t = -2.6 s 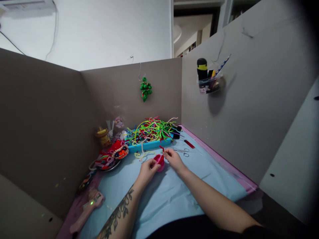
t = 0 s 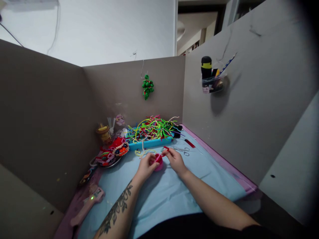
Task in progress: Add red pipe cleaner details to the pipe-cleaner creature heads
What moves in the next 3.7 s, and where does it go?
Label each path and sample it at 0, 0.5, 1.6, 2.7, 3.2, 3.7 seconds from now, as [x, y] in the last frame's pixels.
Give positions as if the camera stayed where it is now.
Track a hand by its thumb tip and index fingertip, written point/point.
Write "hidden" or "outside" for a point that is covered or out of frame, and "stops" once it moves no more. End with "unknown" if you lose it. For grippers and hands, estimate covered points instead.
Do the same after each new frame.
red pipe cleaner: [162, 154] [145, 177] [145, 156] [147, 157] stops
left hand: [159, 164]/[157, 160] [159, 163]/[158, 162] [154, 157]/[153, 160] [156, 158]/[153, 161] [157, 159]/[154, 162] [158, 163]/[157, 161]
right hand: [164, 151]/[162, 155] [157, 172]/[151, 166] [160, 155]/[163, 159] [160, 159]/[161, 160] stops

